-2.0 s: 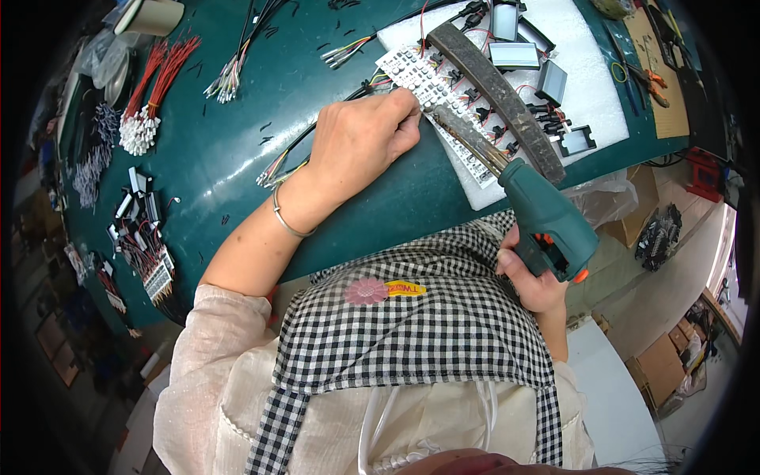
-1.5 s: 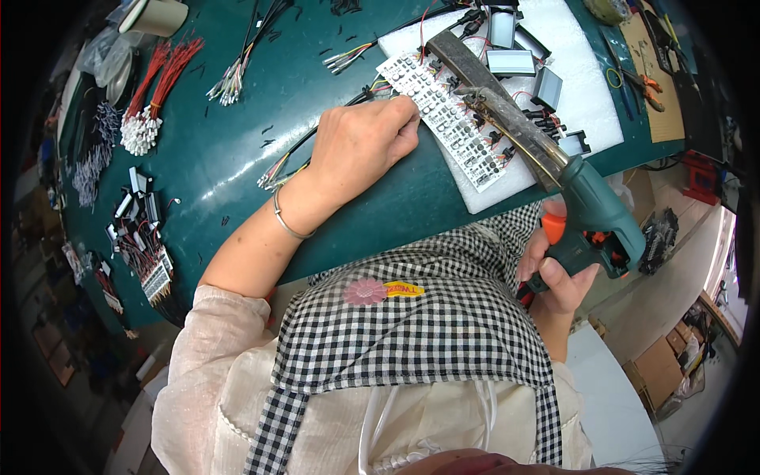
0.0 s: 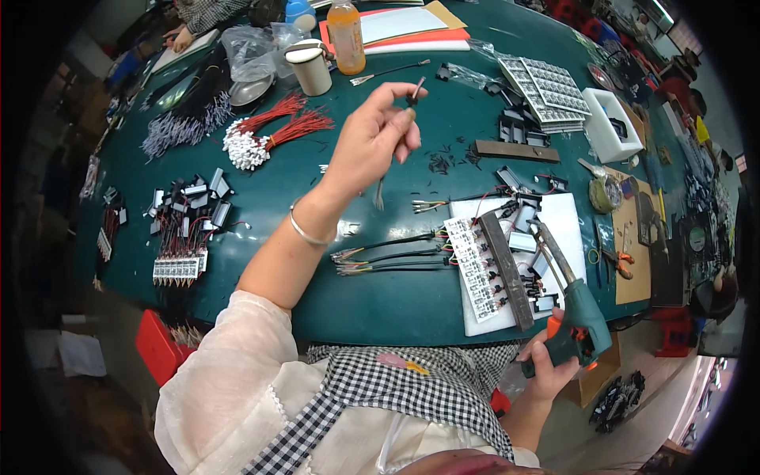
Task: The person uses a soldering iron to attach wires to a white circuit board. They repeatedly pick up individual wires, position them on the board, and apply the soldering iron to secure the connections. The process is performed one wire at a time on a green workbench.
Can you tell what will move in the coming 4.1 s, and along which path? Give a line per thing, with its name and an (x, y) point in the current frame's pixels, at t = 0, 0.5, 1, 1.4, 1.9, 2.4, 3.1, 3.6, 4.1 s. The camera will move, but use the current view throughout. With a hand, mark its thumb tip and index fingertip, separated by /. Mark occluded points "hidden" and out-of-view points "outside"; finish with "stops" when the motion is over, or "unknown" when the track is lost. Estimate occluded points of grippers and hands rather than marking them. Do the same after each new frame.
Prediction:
green soldering gun: (582, 309) (573, 250) (574, 262) (570, 262) (564, 271) (564, 267) (545, 285) (556, 268) (570, 302)
black multi-wire cable: (395, 137) (462, 287) (472, 307) (472, 306) (468, 290) (472, 300) (469, 288) (475, 307) (434, 270)
left hand: (412, 112)/(422, 96) (485, 280)/(495, 277) (489, 300)/(497, 304) (488, 299)/(496, 299) (481, 281)/(485, 282) (484, 292)/(489, 298) (480, 280)/(483, 281) (485, 310)/(480, 308) (451, 274)/(441, 277)
right hand: (536, 342)/(561, 310) (513, 286)/(541, 257) (516, 298)/(539, 262) (508, 299)/(543, 264) (500, 300)/(532, 269) (498, 300)/(529, 269) (474, 307)/(510, 278) (505, 300)/(517, 289) (523, 333)/(542, 301)

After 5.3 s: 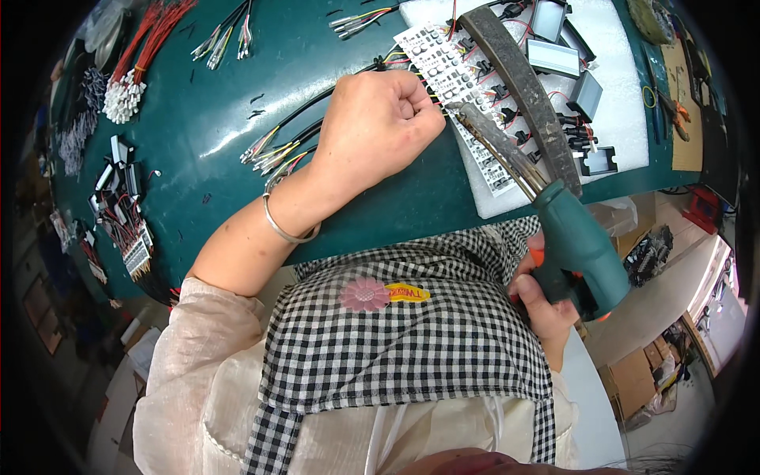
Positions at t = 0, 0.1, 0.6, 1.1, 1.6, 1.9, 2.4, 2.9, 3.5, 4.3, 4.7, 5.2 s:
green soldering gun: (572, 235) (567, 238) (593, 245) (595, 253) (587, 254) (574, 246) (571, 242) (597, 256) (595, 255) (586, 262) (572, 253) (563, 254)
black multi-wire cable: (404, 112) (404, 111) (408, 109) (409, 109) (413, 120) (414, 123) (414, 123) (417, 123) stops
right hand: (510, 277)/(533, 241) (505, 279)/(518, 255) (521, 287)/(546, 244) (531, 295)/(560, 243) (518, 291)/(548, 249) (510, 288)/(537, 249) (513, 284)/(527, 261) (529, 297)/(558, 248) (521, 295)/(547, 252) (520, 299)/(551, 252) (507, 292)/(523, 270) (504, 289)/(520, 263)

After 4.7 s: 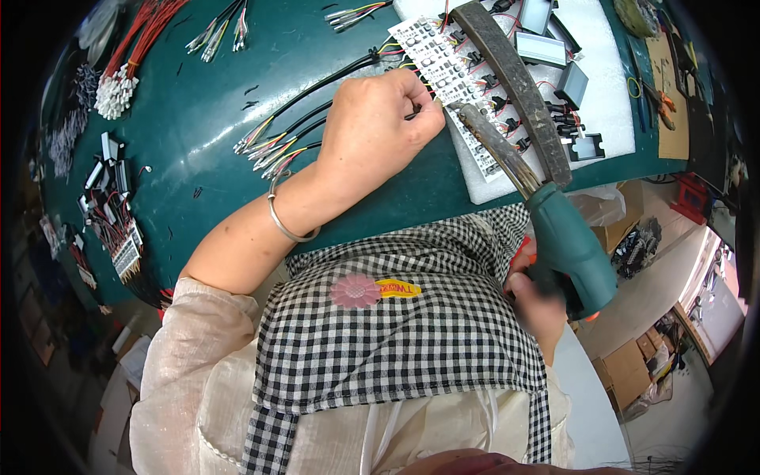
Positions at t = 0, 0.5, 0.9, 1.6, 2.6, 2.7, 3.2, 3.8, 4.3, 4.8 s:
green soldering gun: (565, 237) (556, 239) (596, 249) (606, 222) (591, 248) (589, 246) (553, 231) (543, 225) (609, 235) (616, 208)
black multi-wire cable: (411, 114) (414, 114) (404, 115) (384, 103) (401, 106) (403, 108) (408, 115) stops
left hand: (431, 107)/(418, 110) (432, 107)/(419, 110) (422, 108)/(408, 112) (419, 116)/(414, 101) (430, 117)/(431, 104) (429, 115)/(431, 104) (431, 117)/(430, 110) (433, 117)/(430, 108) (432, 117)/(429, 111) (442, 115)/(429, 107)
right hand: (503, 279)/(517, 256) (499, 276)/(514, 250) (532, 287)/(555, 231) (554, 267)/(574, 221) (539, 294)/(563, 239) (534, 293)/(561, 240) (505, 271)/(518, 245) (496, 260)/(506, 252) (546, 279)/(560, 225) (565, 246)/(583, 182)

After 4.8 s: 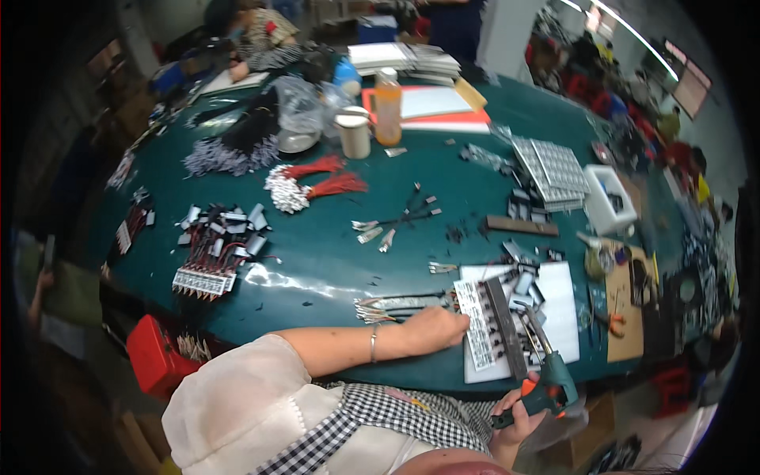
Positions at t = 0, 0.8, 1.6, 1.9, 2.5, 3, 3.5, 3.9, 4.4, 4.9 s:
green soldering gun: (553, 378) (514, 354) (509, 349) (514, 347) (529, 347) (507, 359) (509, 362) (511, 359) (500, 368) (496, 378)
black multi-wire cable: (442, 330) (442, 319) (437, 319) (433, 310) (436, 300) (428, 303) (425, 303) (412, 321) stops
left hand: (461, 334)/(456, 328) (454, 330)/(459, 321) (424, 326)/(429, 312) (412, 301)/(417, 293) (412, 284)/(412, 272) (400, 280)/(400, 274) (393, 279)/(389, 274) (389, 289)/(392, 277) (379, 256)/(374, 246) (405, 221)/(394, 211)
right hand: (519, 402)/(534, 371) (480, 358)/(494, 350) (481, 350)/(499, 348) (482, 347)/(496, 345) (494, 350)/(504, 346) (476, 359)/(505, 352) (477, 362)/(492, 356) (477, 361)/(496, 352) (468, 362)/(473, 356) (464, 366)/(472, 365)

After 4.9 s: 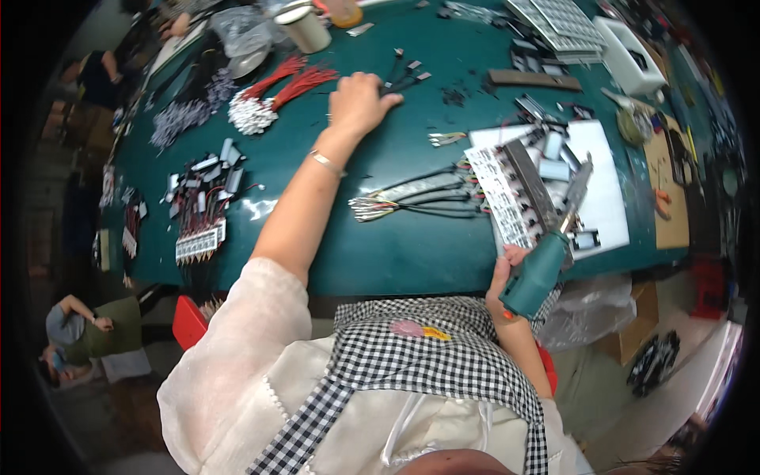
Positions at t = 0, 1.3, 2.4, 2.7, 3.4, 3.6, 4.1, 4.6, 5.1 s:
green soldering gun: (538, 268) (655, 202) (617, 215) (621, 225) (614, 228) (617, 231) (612, 231) (613, 242) (589, 254)
black multi-wire cable: (382, 90) (495, 210) (502, 240) (498, 234) (489, 255) (486, 258) (487, 256) (494, 260) (490, 278)
left hand: (392, 95)/(377, 88) (473, 224)/(471, 200) (510, 232)/(524, 226) (518, 237)/(522, 226) (528, 236)/(533, 234) (527, 237)/(532, 237) (524, 232)/(533, 236) (525, 257)/(524, 256) (511, 285)/(502, 284)
right hand: (499, 256)/(507, 254) (561, 216)/(609, 174) (536, 236)/(583, 205) (543, 242)/(588, 213) (537, 246)/(575, 219) (539, 248)/(574, 220) (532, 253)/(578, 223) (537, 260)/(580, 227) (530, 284)/(563, 253)

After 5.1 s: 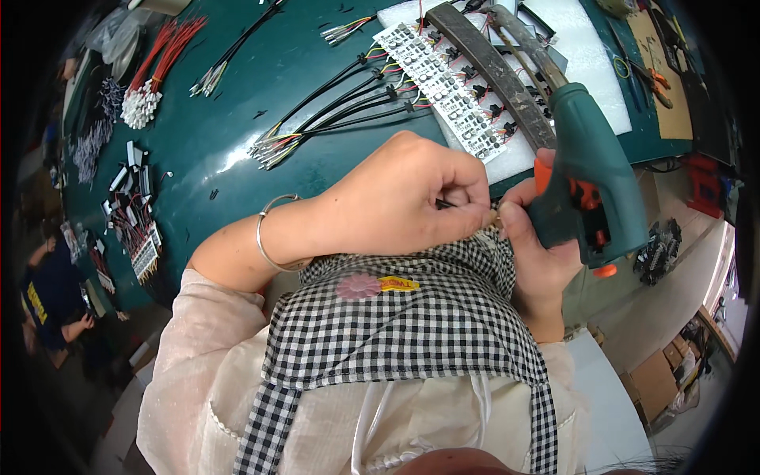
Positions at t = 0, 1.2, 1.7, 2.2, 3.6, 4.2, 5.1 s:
green soldering gun: (588, 154) (572, 217) (562, 224) (558, 229) (590, 230) (580, 233) (607, 228)
black multi-wire cable: (445, 204) (404, 111) (402, 110) (401, 110) (405, 113) stops
left hand: (477, 210)/(465, 209) (425, 112)/(415, 118) (427, 111)/(414, 118) (426, 111)/(414, 119) (423, 115)/(417, 119) stops
right hand: (506, 203)/(548, 152) (521, 271)/(532, 231) (506, 271)/(523, 239) (495, 275)/(516, 256) (534, 281)/(547, 226) (520, 283)/(537, 237) (540, 278)/(557, 221)

